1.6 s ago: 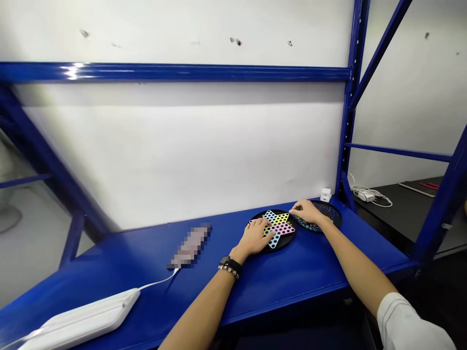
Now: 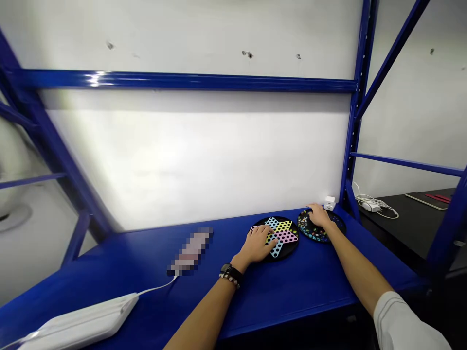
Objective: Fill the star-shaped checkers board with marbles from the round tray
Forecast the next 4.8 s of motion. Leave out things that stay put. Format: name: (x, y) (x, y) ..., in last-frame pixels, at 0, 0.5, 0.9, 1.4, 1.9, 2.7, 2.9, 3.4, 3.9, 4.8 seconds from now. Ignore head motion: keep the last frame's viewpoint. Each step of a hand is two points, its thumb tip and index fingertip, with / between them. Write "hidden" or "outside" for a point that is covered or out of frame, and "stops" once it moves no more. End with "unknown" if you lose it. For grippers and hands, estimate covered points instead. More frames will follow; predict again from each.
right hand: (310, 211)/(306, 207) (304, 215)/(300, 215) (308, 216)/(307, 217) (293, 221)/(294, 219) (316, 227)/(318, 225) (316, 223)/(314, 222) (303, 221)/(300, 221) (297, 219)/(295, 221) (310, 218)/(312, 223) (304, 226)/(313, 230)

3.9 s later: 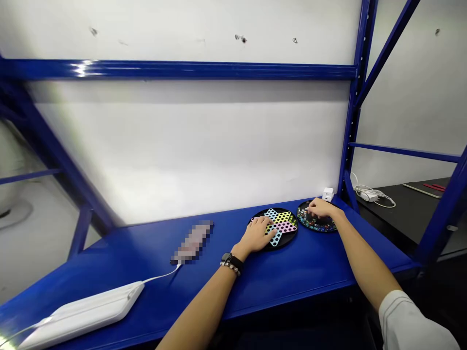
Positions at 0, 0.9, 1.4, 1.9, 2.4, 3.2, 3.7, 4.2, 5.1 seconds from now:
right hand: (307, 210)/(309, 215) (302, 217)/(310, 222) (295, 214)/(306, 220) (296, 221)/(303, 222) (292, 215)/(294, 217) (290, 213)/(293, 216) (288, 212)/(293, 218) unknown

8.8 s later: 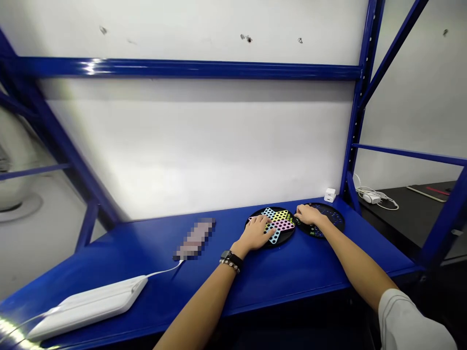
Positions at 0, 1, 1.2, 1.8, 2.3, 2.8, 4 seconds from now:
right hand: (296, 214)/(297, 215) (275, 238)/(278, 238) (270, 237)/(271, 238) (269, 237)/(269, 234) (297, 217)/(296, 216) (321, 234)/(316, 229) (307, 213)/(310, 212)

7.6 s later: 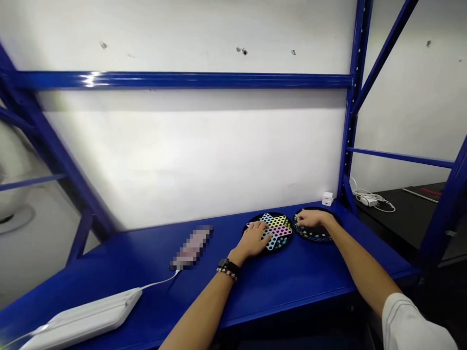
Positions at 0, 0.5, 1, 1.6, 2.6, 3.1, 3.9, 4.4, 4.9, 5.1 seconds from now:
star-shaped checkers board: (268, 232) (268, 232) (273, 246) (274, 246) (268, 243) stops
left hand: (271, 233)/(269, 230) (270, 234)/(269, 231) (275, 240)/(272, 242) (276, 240)/(272, 241) (276, 241)/(272, 241) (271, 232)/(267, 234) stops
right hand: (300, 227)/(304, 227) (301, 234)/(307, 234) (285, 225)/(286, 224) (283, 223)/(285, 220) (296, 207)/(295, 207) (306, 227)/(316, 231) (304, 223)/(314, 237) (309, 223)/(320, 235) (303, 232)/(312, 239) (306, 234)/(312, 240)

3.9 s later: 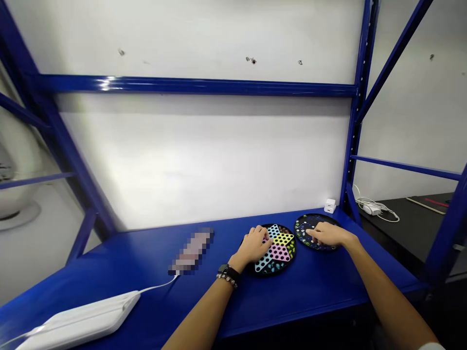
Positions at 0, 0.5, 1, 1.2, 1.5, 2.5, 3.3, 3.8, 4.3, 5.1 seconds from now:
left hand: (271, 239)/(267, 241) (272, 238)/(268, 241) (272, 239)/(268, 242) (272, 239)/(268, 241) (272, 239)/(267, 241) (272, 239)/(268, 241) (272, 239)/(268, 241) (271, 239)/(268, 241) (271, 242)/(267, 241) (264, 225)/(263, 230)
right hand: (306, 230)/(316, 245) (311, 230)/(322, 243) (305, 239)/(314, 247) (308, 242)/(314, 248) (308, 245)/(310, 245) (304, 245)/(314, 258) (323, 214)/(325, 226) (298, 241)/(300, 241) (283, 221)/(287, 225) (257, 229)/(257, 230)

